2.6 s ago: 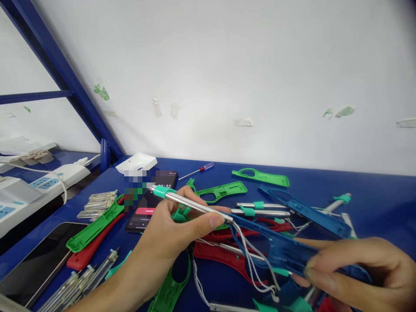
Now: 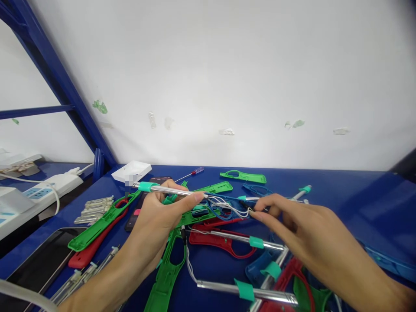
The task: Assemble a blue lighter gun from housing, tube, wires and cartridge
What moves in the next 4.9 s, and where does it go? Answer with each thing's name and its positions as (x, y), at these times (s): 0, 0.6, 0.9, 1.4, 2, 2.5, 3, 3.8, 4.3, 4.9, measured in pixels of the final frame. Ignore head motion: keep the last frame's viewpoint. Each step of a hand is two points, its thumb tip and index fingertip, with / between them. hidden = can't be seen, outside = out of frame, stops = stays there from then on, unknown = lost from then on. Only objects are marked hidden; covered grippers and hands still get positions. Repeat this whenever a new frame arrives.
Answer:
metal tube with green tape and white wires: (172, 191) (173, 192) (174, 192) (176, 194) stops
blue lighter housing half: (250, 205) (252, 209) (251, 210) (249, 213) (246, 215) (246, 216) (246, 217) (248, 220) stops
left hand: (208, 187)/(183, 199) (207, 189)/(181, 202) (207, 190)/(182, 202) (212, 192)/(187, 202) (212, 192)/(188, 203) (213, 192)/(187, 203) (215, 193)/(188, 203) (215, 195)/(190, 205) (218, 199)/(189, 210) (215, 195)/(186, 206)
right hand: (252, 211)/(256, 217) (252, 216)/(257, 220) (255, 216)/(258, 217) (256, 213)/(251, 219) (256, 218)/(248, 214) (262, 214)/(254, 209) (253, 215)/(256, 232) (249, 229)/(265, 241) (277, 226)/(254, 218) (259, 212)/(261, 231)

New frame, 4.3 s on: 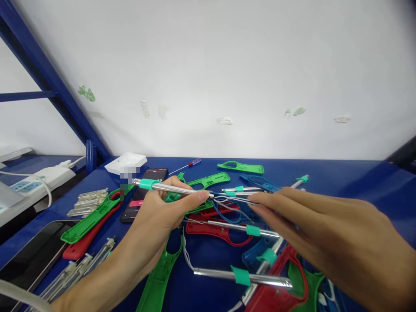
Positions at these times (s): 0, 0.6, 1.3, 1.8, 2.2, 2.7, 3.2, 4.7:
metal tube with green tape and white wires: (173, 188) (172, 187) (172, 188) (175, 191) (178, 195) (179, 199) (176, 199) (177, 203)
blue lighter housing half: (244, 211) (242, 210) (242, 210) (242, 213) (241, 217) (245, 221) (242, 221) (244, 223)
left hand: (214, 189)/(184, 201) (211, 185)/(181, 197) (211, 186)/(183, 197) (215, 189)/(186, 202) (215, 194)/(188, 204) (221, 195)/(195, 208) (222, 197)/(195, 209) (225, 198)/(199, 213)
right hand: (275, 215)/(251, 208) (256, 202)/(258, 220) (253, 199)/(256, 217) (249, 204)/(249, 218) (241, 216)/(238, 206) (242, 202)/(232, 207) (246, 204)/(229, 212) (235, 201)/(231, 208)

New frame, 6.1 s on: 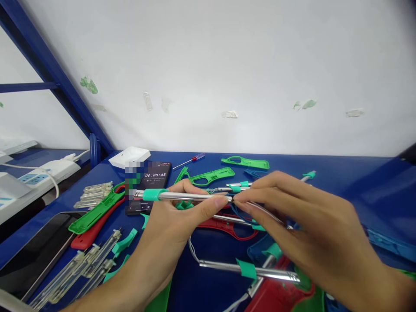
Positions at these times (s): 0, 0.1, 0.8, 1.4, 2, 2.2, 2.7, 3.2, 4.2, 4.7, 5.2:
metal tube with green tape and white wires: (182, 197) (180, 192) (180, 192) (186, 197) (185, 191) (183, 188) (177, 183) (176, 180) (173, 185) (175, 187) (177, 189)
blue lighter housing half: (250, 218) (296, 218) (248, 210) (252, 223) (247, 229) (252, 219) (255, 219) (250, 220) (253, 224) (254, 226) (258, 217)
left hand: (231, 189)/(204, 208) (227, 186)/(200, 203) (221, 187)/(196, 201) (232, 191)/(207, 212) (230, 197)/(215, 195) (224, 192)/(211, 190) (219, 190)/(204, 188) (217, 193)/(203, 189) (222, 197)/(209, 193) (223, 198)/(212, 197) (226, 201)/(213, 198)
right hand: (245, 199)/(236, 201) (242, 208)/(239, 189) (258, 204)/(248, 210) (259, 203)/(239, 208) (239, 208)/(230, 207) (239, 210)/(238, 203) (259, 207)/(255, 208) (250, 209)/(250, 217) (245, 219)/(244, 221) (243, 217)/(242, 222) (246, 212)/(248, 219)

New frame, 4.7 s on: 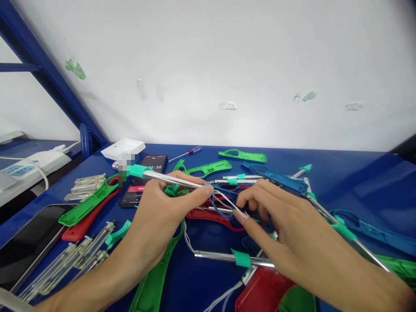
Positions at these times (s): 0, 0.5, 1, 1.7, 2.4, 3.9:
blue lighter housing half: (250, 217) (254, 208) (255, 210) (247, 207) (245, 208) (258, 226)
left hand: (219, 189)/(208, 189) (222, 193)/(209, 189) (224, 192)/(209, 191) (217, 183)/(198, 188) (214, 179)/(197, 187) (222, 194)/(205, 193)
right hand: (239, 208)/(238, 213) (243, 204)/(244, 211) (246, 200)/(245, 202) (255, 198)/(238, 198) (250, 204)/(249, 206) (243, 223)/(228, 207)

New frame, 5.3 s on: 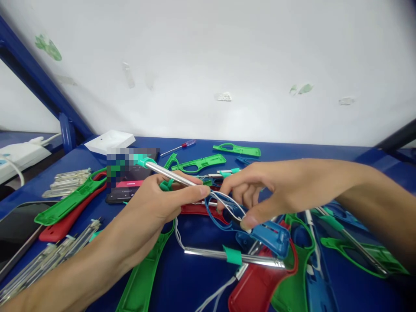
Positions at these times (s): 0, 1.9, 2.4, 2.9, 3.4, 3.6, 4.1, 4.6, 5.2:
blue lighter housing half: (254, 229) (257, 217) (256, 218) (256, 219) (259, 220) (257, 217) (260, 222) (256, 214) (261, 207)
left hand: (217, 187)/(199, 187) (195, 168)/(198, 178) (218, 186)/(191, 184) (219, 186)/(197, 183) (213, 193)/(188, 187) (215, 191)/(190, 186) (216, 195)/(196, 188) (209, 176)/(190, 183) (217, 171)/(192, 187)
right hand: (250, 243)/(227, 217) (244, 231)/(228, 217) (251, 240)/(223, 220) (245, 240)/(222, 223) (246, 237)/(221, 224) (244, 234)/(220, 221) (236, 226)/(230, 225) (234, 222)/(215, 217) (248, 220)/(216, 209)

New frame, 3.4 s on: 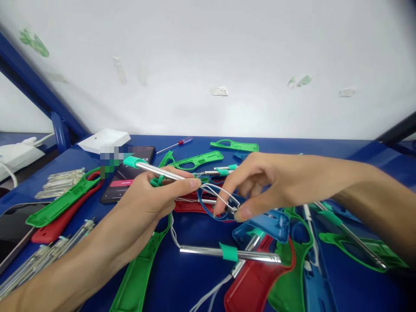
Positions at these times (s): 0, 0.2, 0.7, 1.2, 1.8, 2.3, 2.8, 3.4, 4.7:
metal tube with green tape and white wires: (161, 172) (160, 171) (161, 175) (157, 170) (160, 170) (157, 166) (151, 164) stops
blue lighter housing half: (254, 218) (252, 214) (254, 219) (249, 212) (255, 204) (251, 198) (241, 190) (240, 184) (240, 190)
left hand: (206, 190)/(181, 186) (208, 189)/(183, 184) (209, 192)/(190, 185) (201, 173)/(183, 181) (209, 168)/(185, 185) (207, 169)/(184, 183) (199, 166)/(179, 181) (194, 159)/(176, 178) (197, 163)/(178, 178)
right hand: (240, 235)/(215, 222) (237, 232)/(214, 219) (229, 224)/(224, 223) (226, 221)/(208, 215) (241, 218)/(209, 207) (231, 204)/(211, 207) (273, 248)/(207, 201) (240, 213)/(204, 193) (241, 244)/(205, 203)

